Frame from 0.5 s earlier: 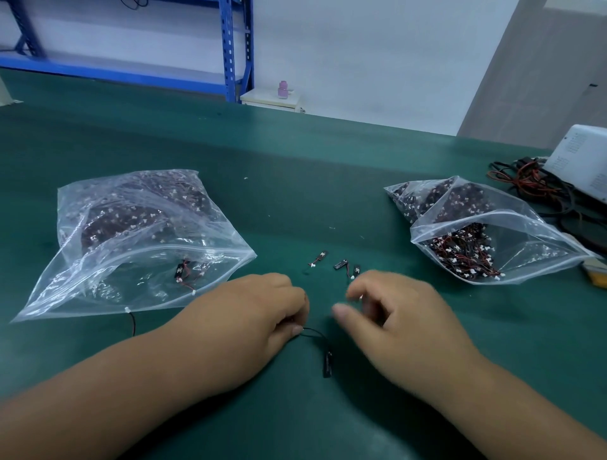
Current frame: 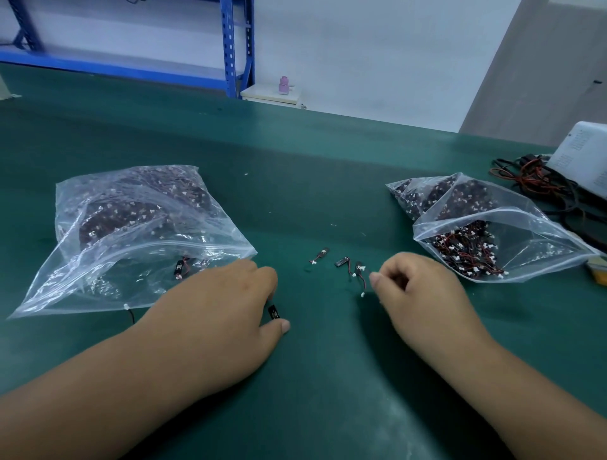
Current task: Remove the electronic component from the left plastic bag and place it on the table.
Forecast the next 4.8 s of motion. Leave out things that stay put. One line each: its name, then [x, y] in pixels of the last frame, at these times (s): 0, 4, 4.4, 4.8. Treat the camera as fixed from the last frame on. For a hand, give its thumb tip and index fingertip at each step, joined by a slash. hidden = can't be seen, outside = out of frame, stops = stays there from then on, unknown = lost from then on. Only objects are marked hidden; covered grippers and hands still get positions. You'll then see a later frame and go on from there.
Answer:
large clear zip bag of components: [136, 238] [134, 226] [140, 226] [140, 219]
left hand: [298, 314]/[271, 296] [212, 266]/[213, 273] [215, 267]/[210, 274] [215, 257]/[210, 266]
right hand: [372, 273]/[385, 292] [369, 280]/[372, 262] [371, 282]/[373, 268] [376, 284]/[370, 274]

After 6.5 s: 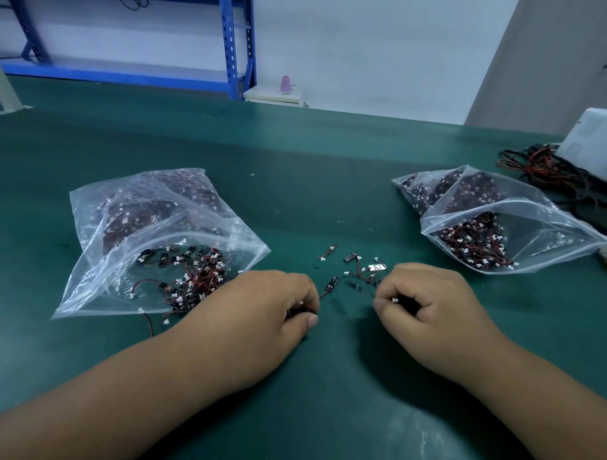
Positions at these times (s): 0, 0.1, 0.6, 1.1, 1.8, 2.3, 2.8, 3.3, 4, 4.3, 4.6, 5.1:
left hand: [318, 313]/[315, 307] [322, 318]/[319, 309] [330, 325]/[337, 305] [321, 321]/[325, 314] [332, 336]/[339, 321] [292, 300]/[299, 279] [231, 288]/[216, 285] [209, 289]/[217, 282] [260, 280]/[266, 282] [259, 279]/[268, 281] [284, 262]/[288, 262] [311, 287]/[310, 281]
right hand: [379, 301]/[385, 312] [367, 297]/[378, 303] [326, 327]/[336, 327] [377, 293]/[390, 305] [352, 304]/[343, 290] [378, 272]/[386, 292] [389, 268]/[391, 284] [375, 295]/[360, 285] [368, 300]/[363, 293] [370, 292]/[375, 300] [381, 301]/[376, 303] [344, 301]/[343, 289]

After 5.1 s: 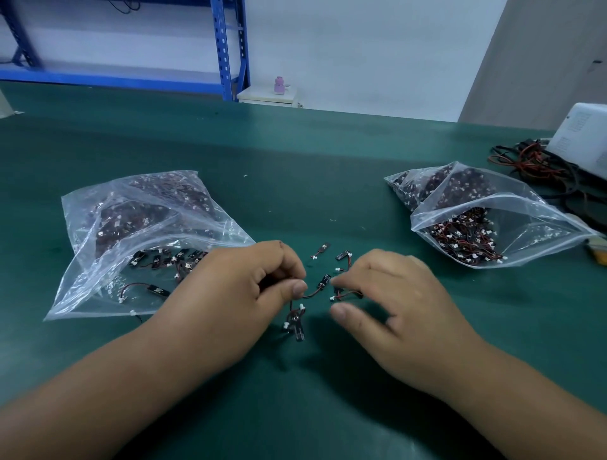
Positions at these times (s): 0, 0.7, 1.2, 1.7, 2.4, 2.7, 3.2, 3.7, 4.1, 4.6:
small black wired component: hidden hidden hidden hidden [332, 267] [332, 267] [332, 267] [332, 267] [320, 267] [319, 269]
small black wired component: [298, 328] [291, 351] [291, 346] [291, 346] [291, 346] [291, 346] hidden hidden hidden hidden
left hand: [301, 285]/[299, 279] [325, 316]/[328, 291] [312, 301]/[319, 294] [291, 279]/[303, 273] [312, 300]/[312, 274] [340, 360]/[302, 325] [281, 335]/[294, 311] [301, 336]/[292, 330] [297, 331]/[290, 328] [270, 329]/[290, 329]
right hand: [333, 298]/[334, 287] [320, 314]/[332, 323] [337, 307]/[332, 307] [382, 263]/[378, 262] [382, 267]/[376, 261] [372, 276]/[372, 276] [302, 357]/[297, 350] [353, 273]/[335, 267] [346, 279]/[316, 261] [383, 279]/[366, 256]

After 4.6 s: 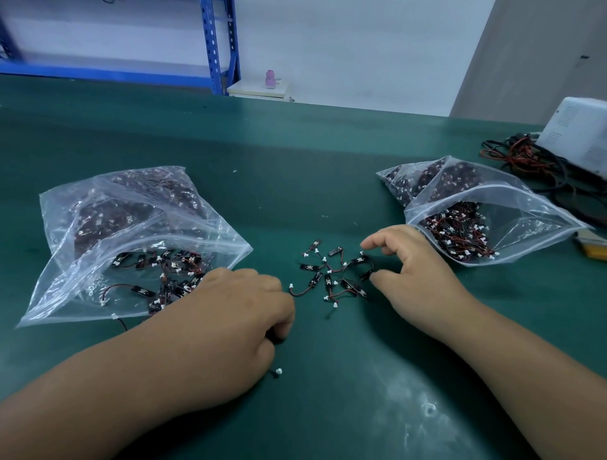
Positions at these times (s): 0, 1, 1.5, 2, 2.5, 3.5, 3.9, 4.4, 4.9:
small black wired component: [328, 282] [328, 282] [328, 282] [328, 282] [328, 282] [330, 313] stops
small black wired component: [309, 267] [316, 268] [300, 275] [301, 275] [301, 275] [289, 275] [295, 276] hidden hidden
left hand: [259, 330]/[281, 329] [315, 311]/[320, 262] [312, 317]/[311, 275] [312, 320]/[314, 274] [307, 320]/[308, 283] [297, 310]/[294, 278] [302, 306]/[299, 279] [293, 299]/[317, 272] [289, 301]/[315, 282]
right hand: [376, 276]/[358, 253] [346, 286]/[342, 243] [351, 276]/[345, 245] [342, 280]/[344, 248] [344, 282]/[338, 248] [338, 284]/[341, 272] [338, 289]/[332, 265] [334, 293]/[323, 260] [336, 294]/[324, 259]

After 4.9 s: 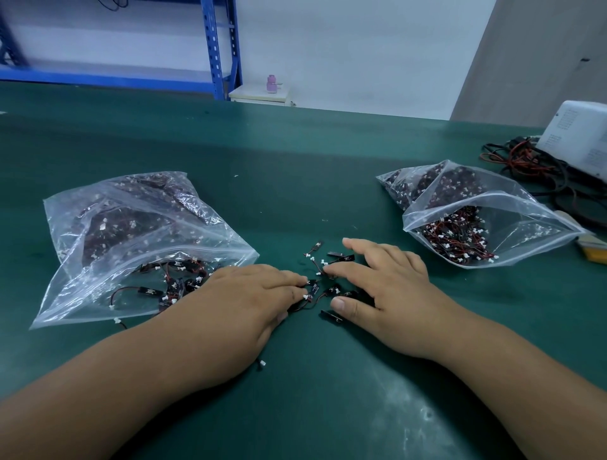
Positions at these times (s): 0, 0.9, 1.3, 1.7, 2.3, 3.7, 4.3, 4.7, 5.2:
small black wired component: [331, 317] [331, 317] [331, 317] [331, 317] [331, 317] [333, 305] stops
left hand: [289, 305]/[314, 286] [287, 303]/[324, 285] [287, 304]/[327, 284] [285, 305]/[324, 280] [285, 305]/[288, 293] [319, 351]/[326, 289] [288, 339]/[289, 256] [287, 338]/[283, 275] [270, 307]/[265, 290]
right hand: [335, 298]/[324, 263] [317, 288]/[318, 253] [319, 297]/[318, 253] [321, 298]/[319, 263] [332, 296]/[320, 256] [387, 285]/[360, 295] [373, 295]/[358, 299] [389, 289]/[370, 287] [392, 297]/[376, 291]

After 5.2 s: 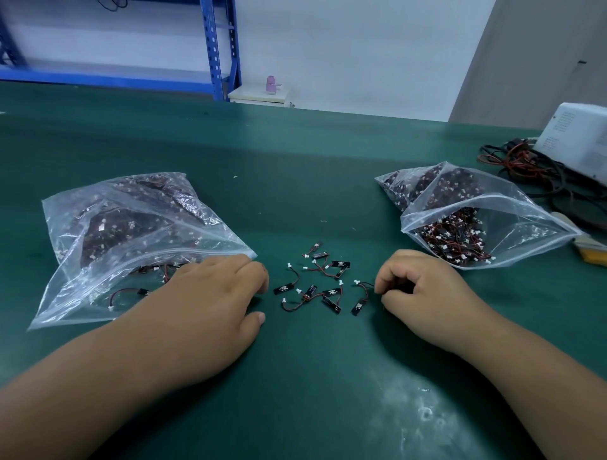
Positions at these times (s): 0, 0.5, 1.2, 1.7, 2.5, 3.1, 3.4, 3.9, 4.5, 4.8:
left hand: [269, 308]/[263, 291] [263, 306]/[263, 295] [260, 302]/[260, 291] [243, 298]/[259, 288] stops
right hand: [390, 298]/[374, 291] [367, 272]/[370, 279] [391, 281]/[362, 265] [386, 283]/[361, 269] [354, 287]/[339, 258] [356, 283]/[338, 273] [374, 280]/[357, 241] [387, 287]/[360, 252] [375, 289]/[357, 251] [357, 313]/[350, 241]

